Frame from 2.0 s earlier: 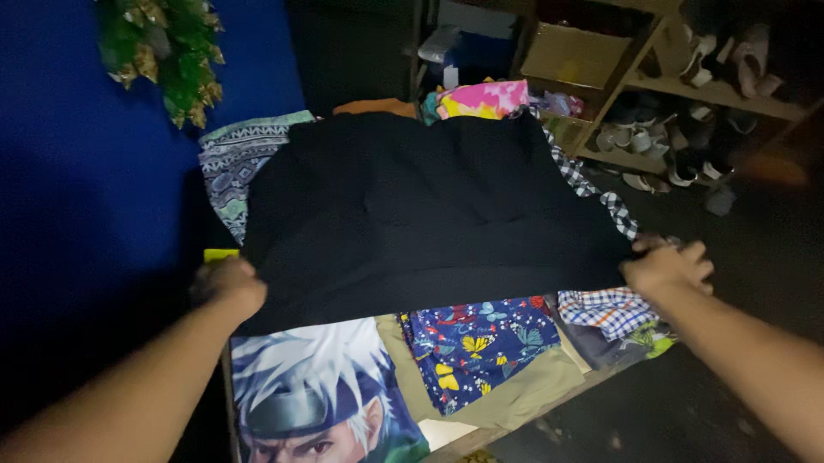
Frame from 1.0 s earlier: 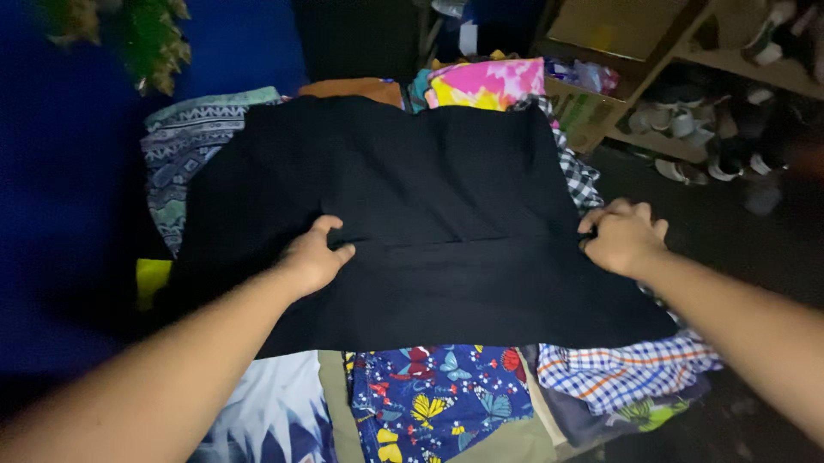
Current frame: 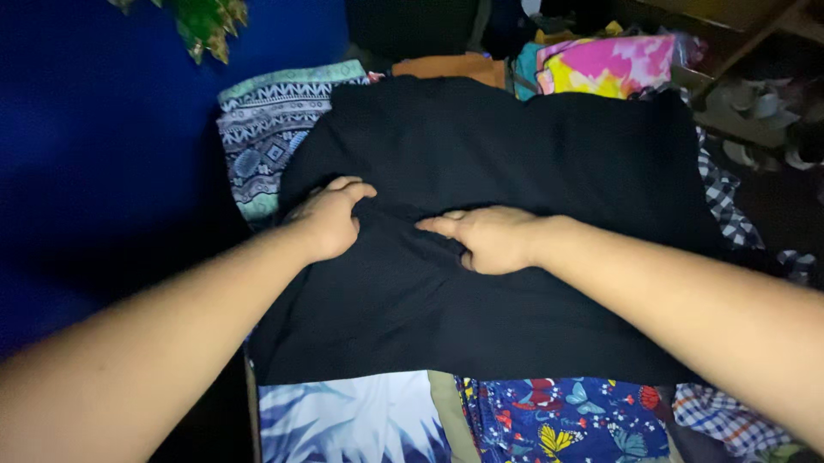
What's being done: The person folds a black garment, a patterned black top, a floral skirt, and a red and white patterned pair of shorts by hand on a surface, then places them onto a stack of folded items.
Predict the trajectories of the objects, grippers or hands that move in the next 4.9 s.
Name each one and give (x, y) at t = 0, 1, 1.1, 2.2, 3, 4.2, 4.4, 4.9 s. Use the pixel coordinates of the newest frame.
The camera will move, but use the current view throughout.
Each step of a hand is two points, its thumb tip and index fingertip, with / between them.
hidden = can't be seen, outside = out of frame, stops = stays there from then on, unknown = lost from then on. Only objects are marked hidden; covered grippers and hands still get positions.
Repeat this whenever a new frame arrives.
black top with black-and-white checkered panel: (483, 238) (490, 236) (489, 239) (500, 261) (503, 256) (527, 252) (528, 249) (547, 240)
left hand: (353, 223)/(372, 192) (349, 209)/(345, 183) (347, 222)/(343, 195) (333, 348)/(339, 281) (353, 312)/(341, 263) (583, 370)/(576, 285) (587, 366)/(573, 274) (467, 209)/(454, 184)
right hand: (468, 260)/(419, 228) (495, 241)/(491, 212) (494, 246)/(489, 223) (490, 331)/(483, 290) (596, 315)/(597, 274) (745, 256)/(755, 255) (736, 258)/(750, 254) (702, 156)/(701, 144)

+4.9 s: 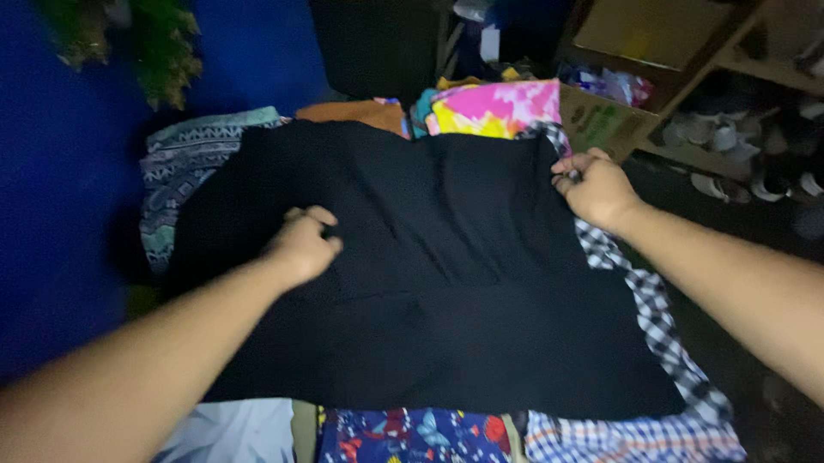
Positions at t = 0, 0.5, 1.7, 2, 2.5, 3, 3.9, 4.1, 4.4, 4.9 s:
black top with black-and-white checkered panel: (418, 273) (407, 290) (391, 300) (384, 320) (374, 328) (367, 327) (364, 332) (364, 332) (370, 337) (368, 330)
left hand: (335, 245)/(327, 221) (243, 208)/(242, 193) (192, 209)/(186, 178) (171, 270)/(182, 243) (204, 289)/(198, 273) (233, 272)/(250, 252) (217, 291)/(240, 246) (221, 303)/(241, 258) (213, 316)/(236, 267) (171, 297)/(183, 273)
right hand: (558, 185)/(558, 174) (527, 156)/(521, 141) (552, 184)/(546, 167) (577, 249)/(569, 228) (471, 284)/(466, 276) (339, 253)/(337, 228) (350, 271)/(339, 251) (362, 262)/(348, 246) (367, 278)/(363, 269) (333, 312)/(317, 263)

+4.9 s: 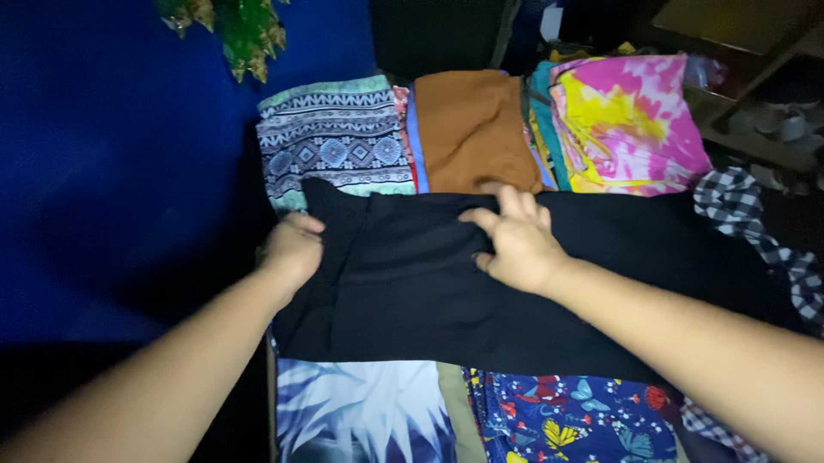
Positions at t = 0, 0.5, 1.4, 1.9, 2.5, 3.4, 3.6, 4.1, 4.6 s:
black top with black-and-white checkered panel: (509, 286) (496, 275) (506, 283) (505, 284) (508, 291) (504, 287) (505, 288) (525, 281) (541, 290)
left hand: (315, 247)/(322, 227) (336, 284)/(327, 272) (337, 262)/(335, 263) (366, 242)/(369, 226) (347, 235)/(349, 218) (366, 250)/(379, 225) (375, 256)/(374, 229) (484, 247)/(483, 214) (565, 283)/(574, 264)
right hand: (479, 266)/(464, 219) (395, 276)/(377, 240) (412, 301)/(386, 260) (490, 229)/(495, 198) (491, 247)/(486, 225) (492, 249)/(490, 207) (516, 247)/(520, 208) (694, 219)/(703, 190) (745, 273)/(723, 230)

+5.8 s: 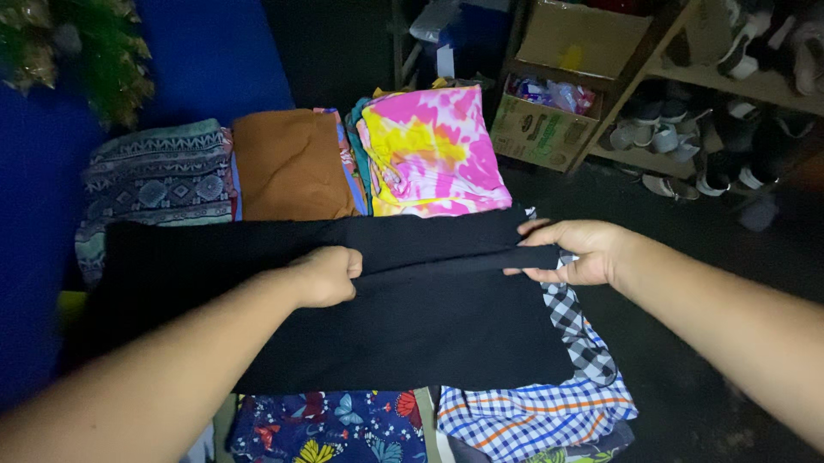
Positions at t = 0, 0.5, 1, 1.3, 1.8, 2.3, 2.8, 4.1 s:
black top with black-and-white checkered panel: (345, 304) (344, 310) (334, 310) (338, 312) (332, 309) (332, 306) (328, 304) (310, 302)
left hand: (346, 295)/(349, 282) (349, 318)/(338, 301) (332, 291)/(345, 284) (382, 290)/(383, 266) (462, 320)/(466, 277) (504, 280)/(489, 269) (452, 257)/(461, 258) (323, 255)/(307, 230)
right hand: (522, 244)/(514, 232) (526, 238)/(512, 218) (532, 280)/(538, 229) (536, 287)/(561, 268) (538, 281)/(553, 269) (522, 293)/(527, 257) (504, 263)/(487, 259) (449, 258)/(443, 269)

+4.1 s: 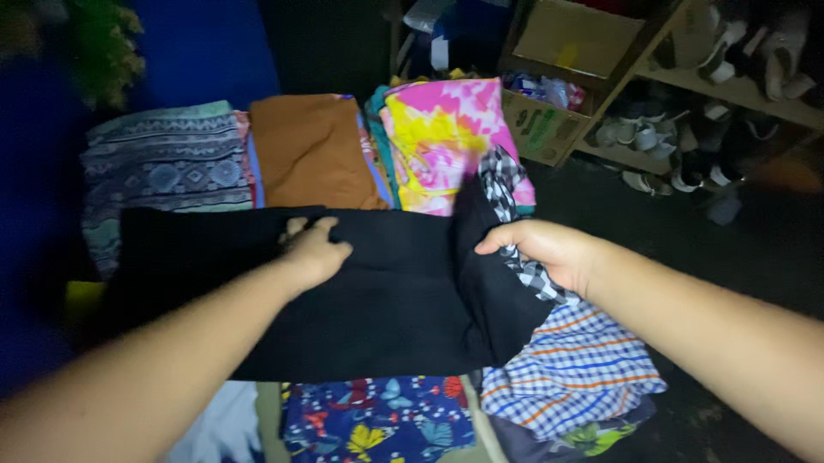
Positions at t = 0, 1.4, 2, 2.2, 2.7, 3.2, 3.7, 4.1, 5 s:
black top with black-and-white checkered panel: (341, 293) (245, 296) (255, 297) (235, 306) (199, 263) (336, 303) (357, 305) (353, 308) (369, 248)
left hand: (350, 247)/(331, 221) (147, 284)/(112, 220) (175, 288)/(173, 272) (173, 258)/(179, 275) (38, 148)/(176, 147) (209, 209)/(266, 235) (272, 254)/(285, 250) (259, 262)/(281, 240) (248, 187)/(286, 174)
right hand: (486, 251)/(478, 261) (348, 243)/(348, 232) (329, 277)/(335, 273) (296, 289)/(290, 284) (287, 336)/(267, 312) (403, 377)/(375, 365) (374, 234)/(388, 219) (381, 241)/(379, 240) (439, 189)/(407, 196)

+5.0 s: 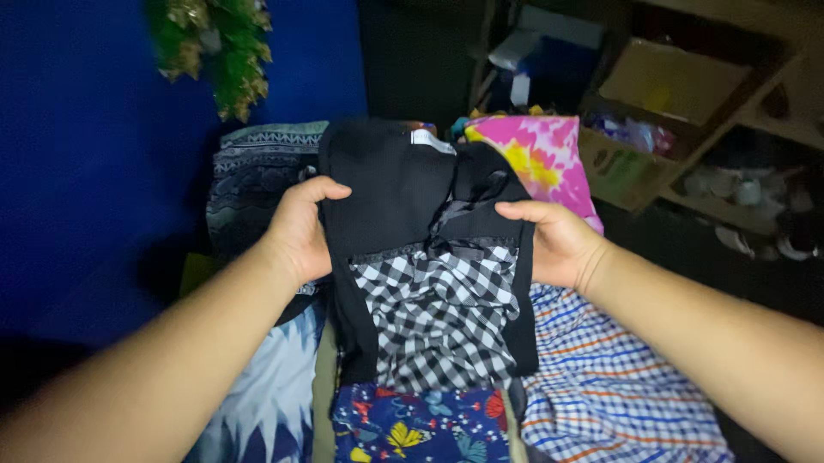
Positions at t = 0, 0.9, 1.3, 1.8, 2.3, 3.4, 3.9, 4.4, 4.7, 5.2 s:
black top with black-and-white checkered panel: (431, 255) (149, 357) outside hidden hidden hidden hidden hidden hidden hidden
left hand: (343, 189)/(371, 183) outside unknown
right hand: (501, 209)/(470, 214) (235, 247)/(198, 238) outside unknown

